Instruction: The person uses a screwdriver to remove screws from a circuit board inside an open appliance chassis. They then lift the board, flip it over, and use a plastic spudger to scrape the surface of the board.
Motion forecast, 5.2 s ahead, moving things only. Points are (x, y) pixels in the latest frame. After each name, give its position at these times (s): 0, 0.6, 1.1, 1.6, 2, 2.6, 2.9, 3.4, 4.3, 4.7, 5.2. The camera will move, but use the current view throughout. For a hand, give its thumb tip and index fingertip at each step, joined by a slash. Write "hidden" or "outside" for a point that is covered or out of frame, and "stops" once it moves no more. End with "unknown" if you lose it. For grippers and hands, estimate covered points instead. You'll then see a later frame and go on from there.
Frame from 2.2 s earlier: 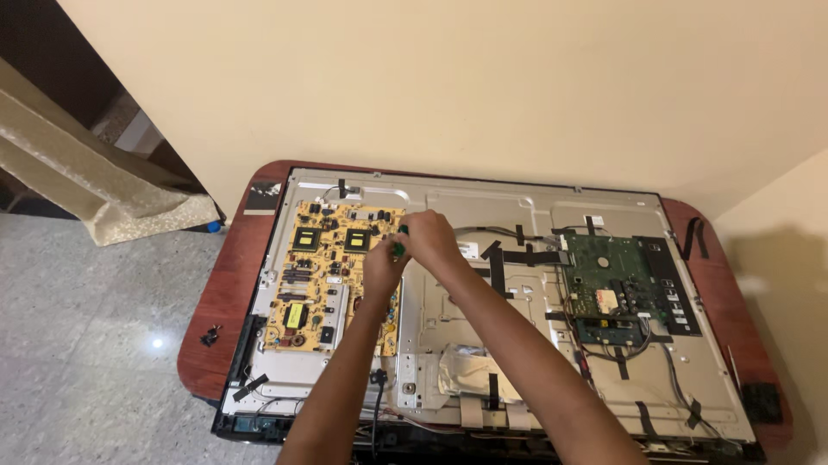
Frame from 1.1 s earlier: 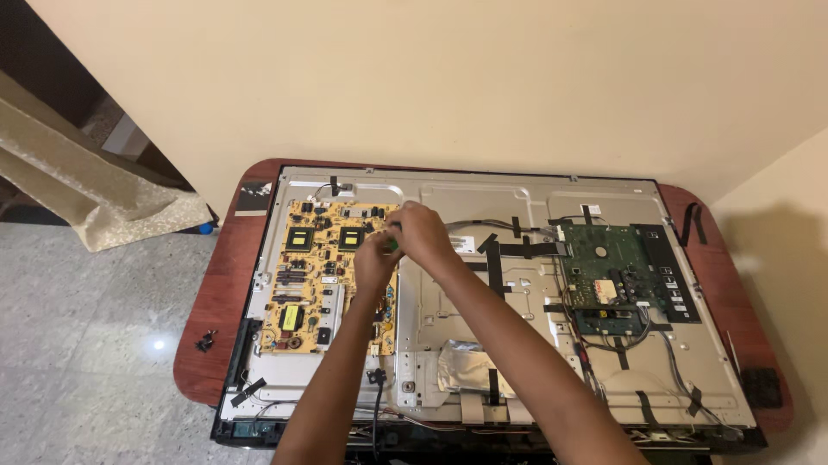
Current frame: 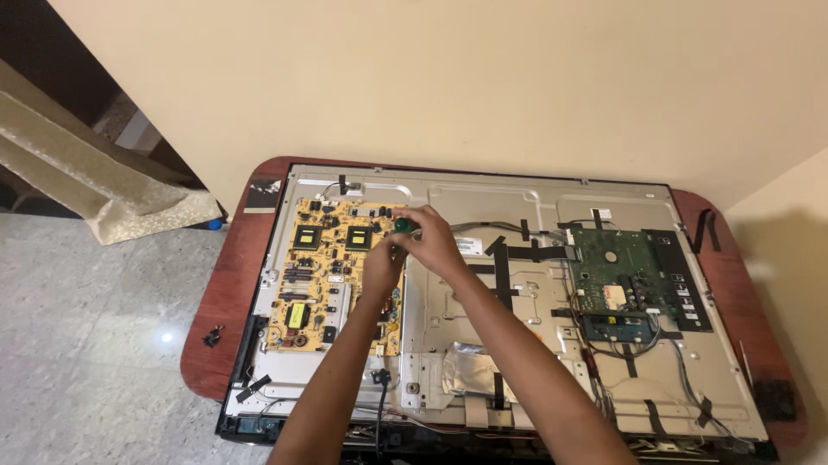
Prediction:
green-handled screwdriver: (401, 238) (408, 235) (408, 239) (463, 239) (468, 252) (465, 292) (467, 296) (477, 315) (475, 318) stops
left hand: (407, 247)/(404, 240) (409, 249)/(405, 233) (411, 263)/(400, 244) (399, 261)/(404, 241) (405, 261)/(408, 250) (196, 335)/(192, 332) (206, 345)/(202, 342) (256, 354)/(252, 349) (323, 339)/(340, 341) (328, 349)/(340, 350) (337, 316)/(339, 313)
right hand: (389, 240)/(395, 214) (401, 231)/(404, 213) (402, 238)/(405, 220) (486, 233)/(491, 224) (492, 249)/(498, 242) (492, 285)/(495, 277) (494, 290)/(500, 281) (506, 303)/(506, 302) (504, 307)/(505, 300) stops

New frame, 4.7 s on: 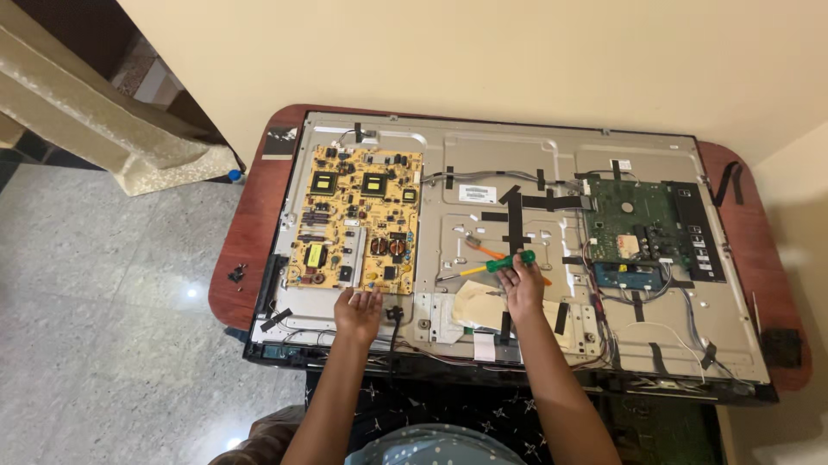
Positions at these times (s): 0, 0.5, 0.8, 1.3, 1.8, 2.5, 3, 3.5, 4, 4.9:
green-handled screwdriver: (488, 267) (487, 270) (486, 270) (503, 276) (542, 275) (588, 291) (571, 292) stops
yellow circuit board: (354, 217) (350, 212) (349, 220) (353, 246) (392, 249) (422, 256) (449, 266) (446, 280) (455, 284) (452, 289)
orange plastic brush tool: (498, 257) (498, 257) (498, 257) (498, 257) (498, 257) (498, 257) (498, 257) (498, 257) (498, 257) (529, 282)
left hand: (349, 291)/(360, 294) (357, 261)/(359, 260) (362, 277)/(351, 270) (355, 309)/(346, 299) (369, 312)/(366, 299) (366, 310)/(366, 297) (437, 341)/(428, 319) (419, 383)/(433, 373) (379, 296)/(384, 292) (383, 298)/(382, 292)
right hand: (517, 259)/(518, 254) (516, 260)/(517, 254) (515, 260)/(516, 253) (532, 268)/(533, 267) (575, 282)/(576, 279) (601, 315)/(612, 308) (502, 309)/(506, 296) (505, 305)/(505, 284) (502, 309)/(507, 288) (541, 296)/(537, 280)

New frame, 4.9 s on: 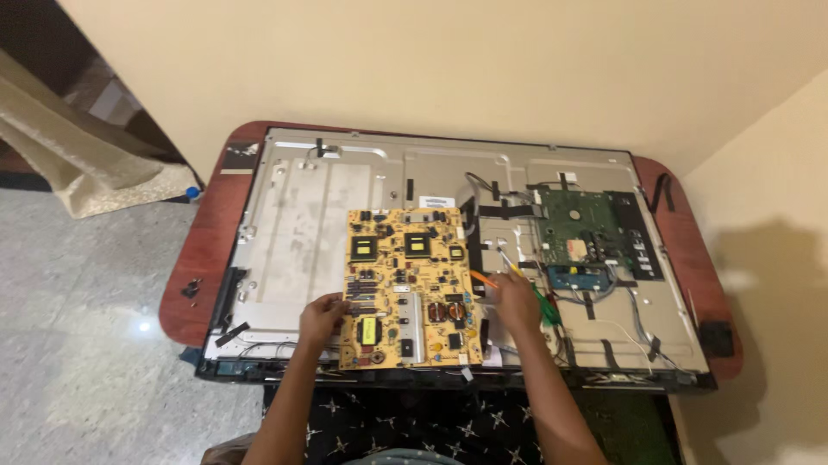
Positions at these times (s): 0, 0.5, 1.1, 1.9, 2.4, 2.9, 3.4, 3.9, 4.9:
yellow circuit board: (410, 287) (404, 288) (397, 289) (396, 287) (398, 288) (398, 289) (396, 290) (400, 283) (399, 262)
orange plastic brush tool: (484, 279) (501, 280) (370, 233) (377, 237) (376, 243) (373, 245) (407, 235) (404, 231) (408, 218)
left hand: (346, 304)/(345, 299) (348, 305)/(348, 299) (345, 306)/(341, 302) (346, 307)/(344, 302) (347, 307)/(344, 304) (349, 307)/(344, 305) (347, 307)/(343, 304) (346, 305)/(343, 302) (386, 243)/(372, 218)
right hand: (497, 293)/(493, 279) (524, 291)/(513, 276) (389, 243)/(381, 233) (405, 257)/(391, 239) (402, 256)/(390, 245) (403, 261)/(387, 246) (427, 254)/(415, 237) (428, 249)/(417, 235) (424, 245)/(414, 224)

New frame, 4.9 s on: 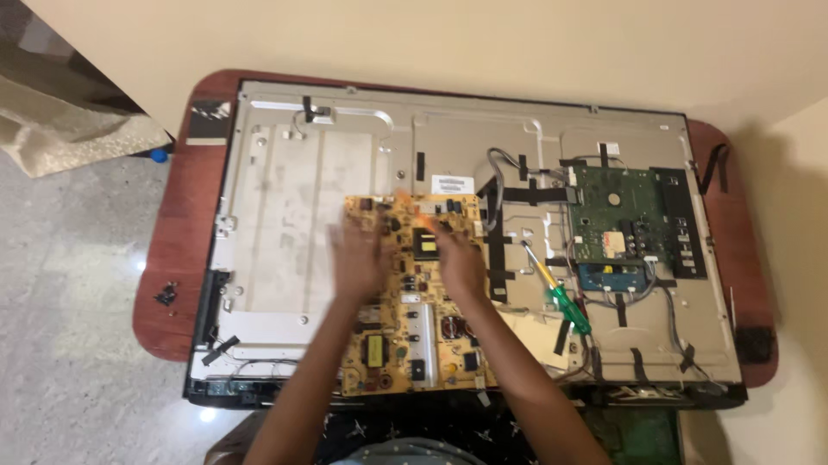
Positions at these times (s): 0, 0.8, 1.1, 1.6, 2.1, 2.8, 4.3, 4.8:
orange plastic brush tool: (424, 221) (438, 214) (429, 225) (429, 222) (428, 214) (432, 233) (473, 221) (483, 222)
left hand: (397, 245)/(379, 213) (402, 265)/(394, 235) (402, 268)/(395, 236) (400, 268)/(393, 239) (396, 268)/(391, 238) (398, 267)/(393, 237) (398, 269)/(385, 237) (399, 269)/(383, 233)
right hand: (442, 248)/(430, 222) (455, 246)/(449, 224) (443, 249)/(439, 229) (441, 246)/(437, 226) (440, 243)/(435, 223) (445, 256)/(441, 234) (486, 253)/(481, 226) (502, 248)/(500, 224)

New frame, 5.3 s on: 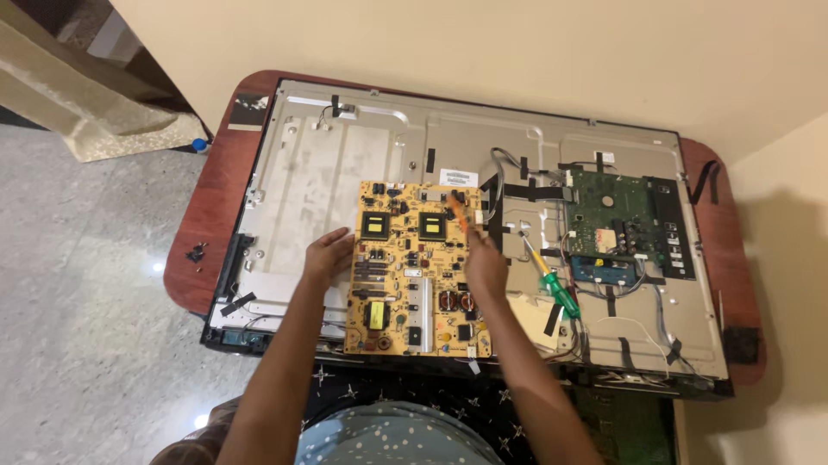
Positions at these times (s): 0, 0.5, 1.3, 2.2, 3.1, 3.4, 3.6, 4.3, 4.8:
orange plastic brush tool: (462, 220) (444, 224) (419, 245) (401, 245) (388, 238) (442, 233) (439, 248) (465, 240) (468, 240)
right hand: (480, 246)/(476, 230) (453, 249)/(445, 234) (444, 264)/(432, 244) (416, 271)/(410, 248) (414, 258)/(403, 241) (454, 262)/(445, 236) (470, 272)/(459, 249) (481, 269)/(476, 246) (484, 269)/(481, 246)

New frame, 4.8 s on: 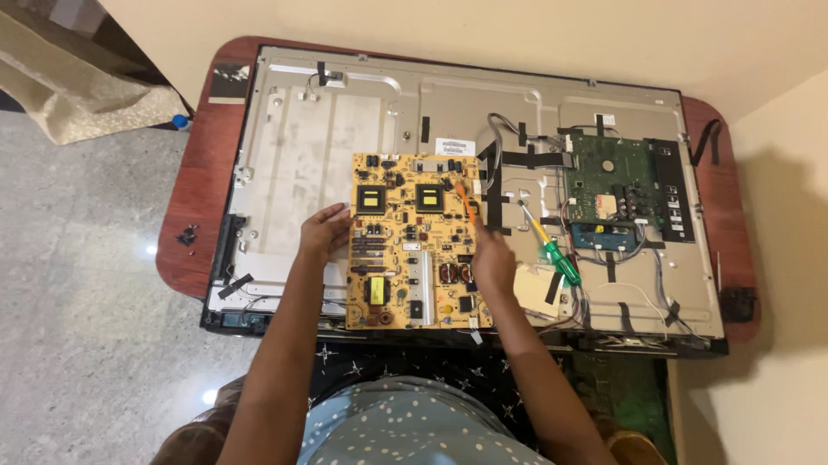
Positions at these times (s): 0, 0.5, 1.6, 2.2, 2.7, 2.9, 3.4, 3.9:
orange plastic brush tool: (468, 212) (472, 224) (409, 225) (411, 211) (383, 233) (407, 234) (454, 237) (472, 252)
right hand: (486, 240)/(482, 217) (489, 259)/(484, 233) (438, 246)/(423, 230) (434, 236)/(420, 218) (421, 239)/(399, 228) (438, 251)/(418, 239) (475, 264)/(460, 243) (505, 278)/(492, 259)

